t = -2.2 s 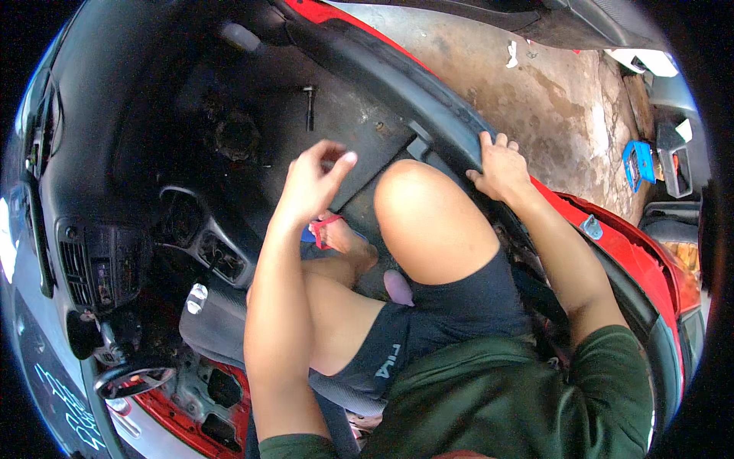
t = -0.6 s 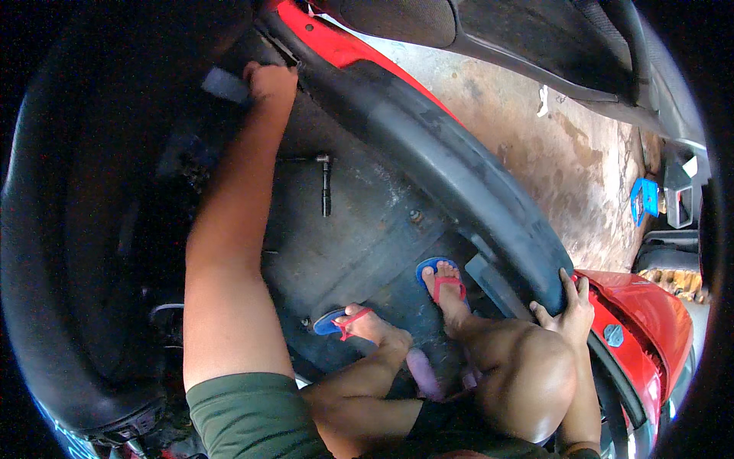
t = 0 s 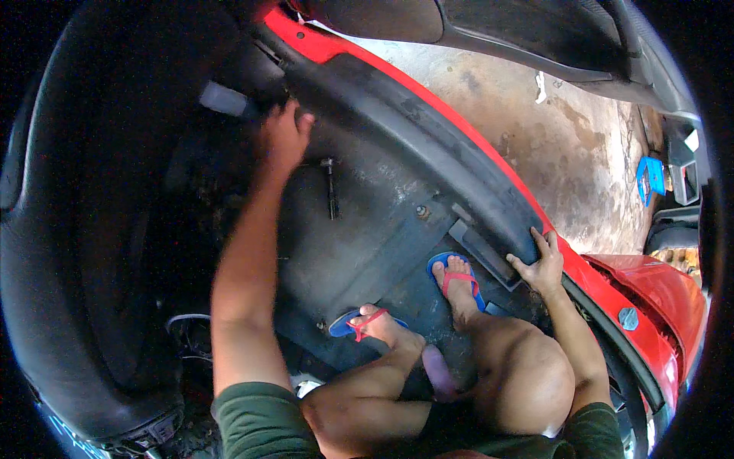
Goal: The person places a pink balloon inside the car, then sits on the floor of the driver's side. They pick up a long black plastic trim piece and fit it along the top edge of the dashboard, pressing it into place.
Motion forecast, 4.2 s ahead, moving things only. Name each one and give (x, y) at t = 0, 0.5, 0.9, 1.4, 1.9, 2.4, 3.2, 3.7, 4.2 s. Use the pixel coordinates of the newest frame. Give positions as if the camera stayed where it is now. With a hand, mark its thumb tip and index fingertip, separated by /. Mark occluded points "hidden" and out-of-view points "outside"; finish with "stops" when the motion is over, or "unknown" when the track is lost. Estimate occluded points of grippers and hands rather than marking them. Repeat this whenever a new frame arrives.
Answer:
long black plastic trim piece: (442, 155) (450, 167) (454, 173) (445, 149) (448, 146) (416, 170) (433, 146) (435, 144) (431, 148)
left hand: (313, 117)/(299, 108) (382, 158)/(407, 155) (399, 144)/(369, 137) (287, 69)/(283, 43) (282, 69)/(266, 41) (296, 92)/(281, 60) (265, 97)/(266, 73) (261, 95)/(265, 77) (259, 89)/(272, 69)
right hand: (514, 258)/(534, 228) (527, 274)/(547, 243) (537, 291)/(560, 261) (534, 287)/(559, 255) (536, 290)/(562, 256) (520, 255)/(534, 250) (561, 270)/(566, 286) (563, 271)/(569, 285) (531, 256)/(538, 268)

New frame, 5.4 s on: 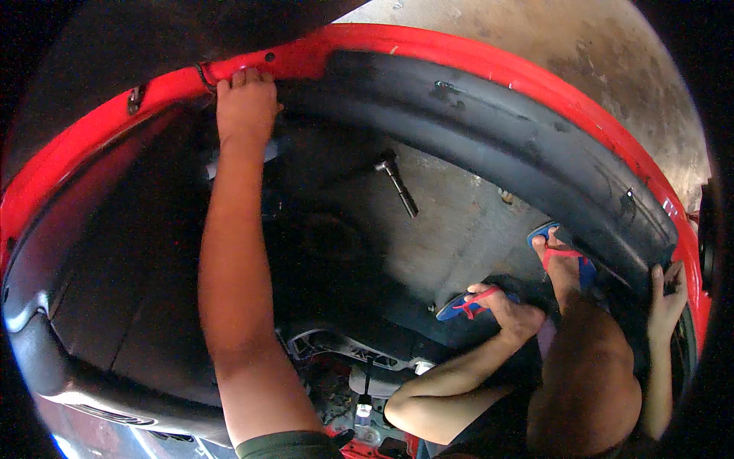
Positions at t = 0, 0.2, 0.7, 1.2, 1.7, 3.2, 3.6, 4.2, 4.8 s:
long black plastic trim piece: (495, 135) (502, 142) (500, 146) (505, 140) (491, 132) (557, 158) (556, 167) (521, 138) (518, 141)
left hand: (274, 106)/(261, 80) (278, 107)/(266, 78) (253, 94)/(242, 73) (215, 84)/(213, 83) (212, 125)/(196, 116) unknown
right hand: (658, 267)/(664, 278) (661, 281)/(665, 294) (649, 290)/(655, 293) (650, 255)/(655, 256) (648, 230)/(663, 212) (611, 228)/(603, 97) (625, 250)/(618, 141) (614, 266)/(610, 151) (618, 266)/(608, 149)

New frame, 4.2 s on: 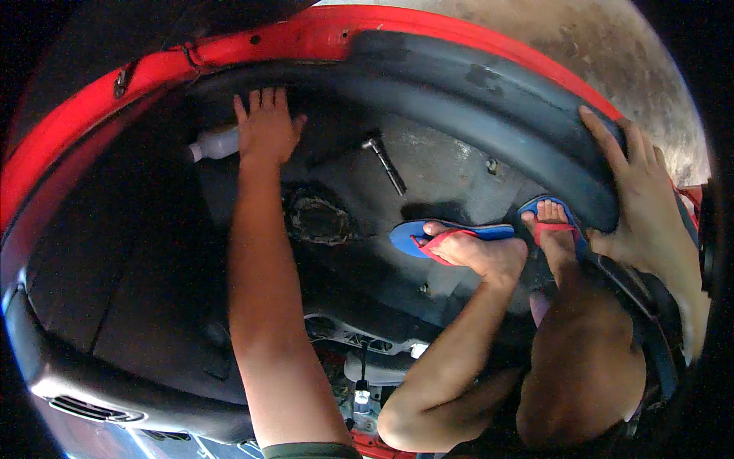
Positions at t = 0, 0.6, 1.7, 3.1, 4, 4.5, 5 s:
long black plastic trim piece: (505, 106) (502, 108) (496, 98) (497, 116) (498, 122) (489, 120) (485, 123)
left hand: (300, 116)/(278, 89) (272, 119)/(261, 94) (279, 96)/(236, 66) (220, 60)/(204, 69) (228, 66)/(209, 71) (228, 69)/(215, 73) (245, 83)/(197, 91)
right hand: (606, 227)/(592, 114) (610, 227)/(590, 112) (584, 209)/(573, 90) (561, 211)/(551, 105) (561, 224)/(555, 115) (536, 184)/(544, 106) (541, 137)/(535, 106)

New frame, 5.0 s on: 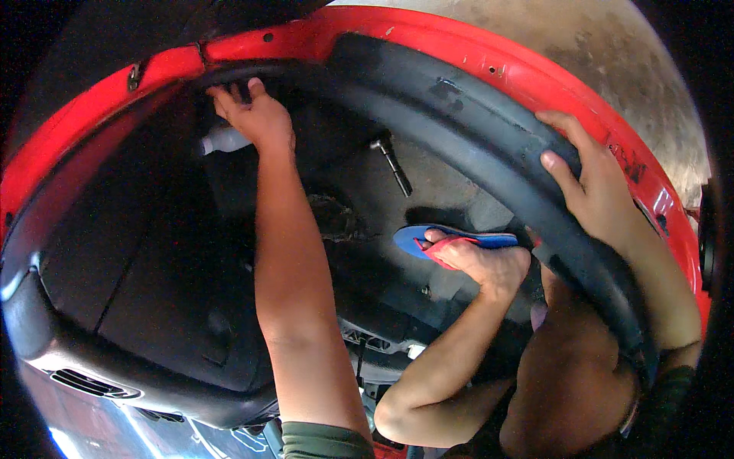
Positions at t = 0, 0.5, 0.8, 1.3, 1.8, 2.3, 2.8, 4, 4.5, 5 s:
long black plastic trim piece: (493, 132) (492, 137) (495, 142) (488, 138) (496, 139) (485, 105) (483, 117) (511, 141) (507, 132) (511, 130)
left hand: (257, 78)/(210, 85) (246, 80)/(204, 87) (258, 79)/(206, 89) (268, 86)/(239, 79) unknown
right hand: (549, 150)/(545, 118) (534, 135)/(528, 119) (550, 152)/(549, 131) (535, 135)/(532, 117) (530, 130)/(531, 105) (194, 74)/(199, 71) (180, 69)/(189, 72) (222, 97)/(240, 78) (208, 90)/(230, 71) (207, 92)/(228, 67)

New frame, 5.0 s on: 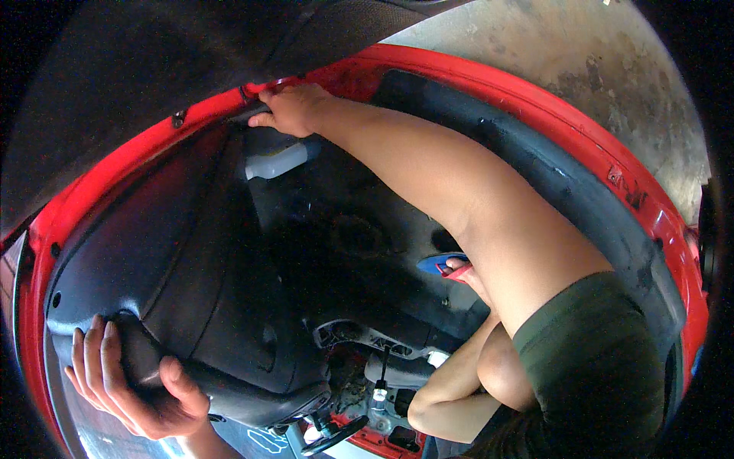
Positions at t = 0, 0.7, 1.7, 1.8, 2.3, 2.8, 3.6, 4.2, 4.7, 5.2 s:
long black plastic trim piece: (528, 166) (523, 149) (525, 152) (521, 148) (516, 134) (522, 135) (523, 140) (521, 138) (518, 130) (520, 123)
left hand: (162, 359)/(100, 324) (162, 360)/(95, 319) (160, 360)/(96, 319) (163, 363)/(95, 323) (159, 354)/(97, 319) (137, 331)/(91, 303) (143, 337)/(92, 306) (144, 343)/(90, 310) (136, 341)/(88, 310) (121, 324)/(86, 302)
right hand: (250, 124)/(267, 96) (266, 118)/(267, 91) (260, 124)/(270, 98) (251, 126)/(260, 95) (310, 111)/(312, 94) (289, 110)/(286, 87) (267, 118)/(263, 93) (262, 120)/(254, 94) (293, 108)/(292, 86) (362, 120)/(350, 89)

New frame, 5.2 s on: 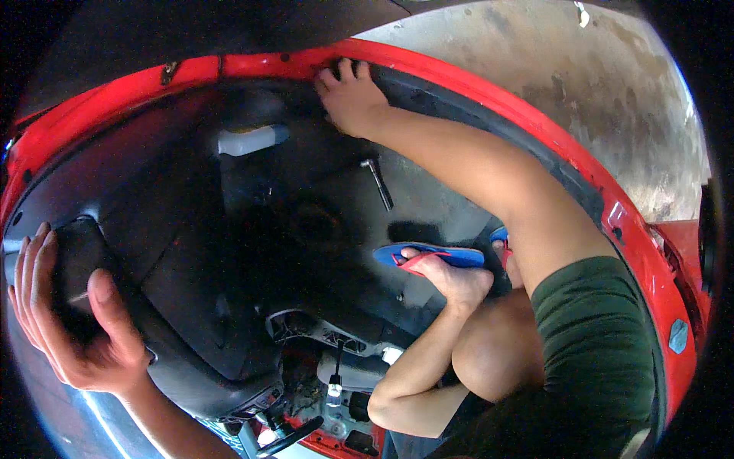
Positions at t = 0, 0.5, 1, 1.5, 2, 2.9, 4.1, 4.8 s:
long black plastic trim piece: (482, 124) (482, 126) (460, 108) (461, 104) (468, 109) (476, 111) (497, 138) (495, 146)
white plastic bottle: (252, 140) (252, 140) (252, 140) (252, 140) (250, 150) (250, 185) stops
left hand: (76, 265)/(44, 234) (110, 270)/(71, 259) (277, 121)/(304, 95) (269, 124)/(281, 88) (262, 138)/(292, 112) (359, 92)/(363, 99) (457, 402)/(433, 368) (455, 389)/(434, 351)
right hand: (332, 110)/(324, 79) (360, 121)/(329, 83) (380, 121)/(348, 76) (375, 121)/(347, 75) (384, 126)/(368, 74) (386, 123)/(369, 69) (510, 180)/(514, 135) (508, 191)/(513, 138)

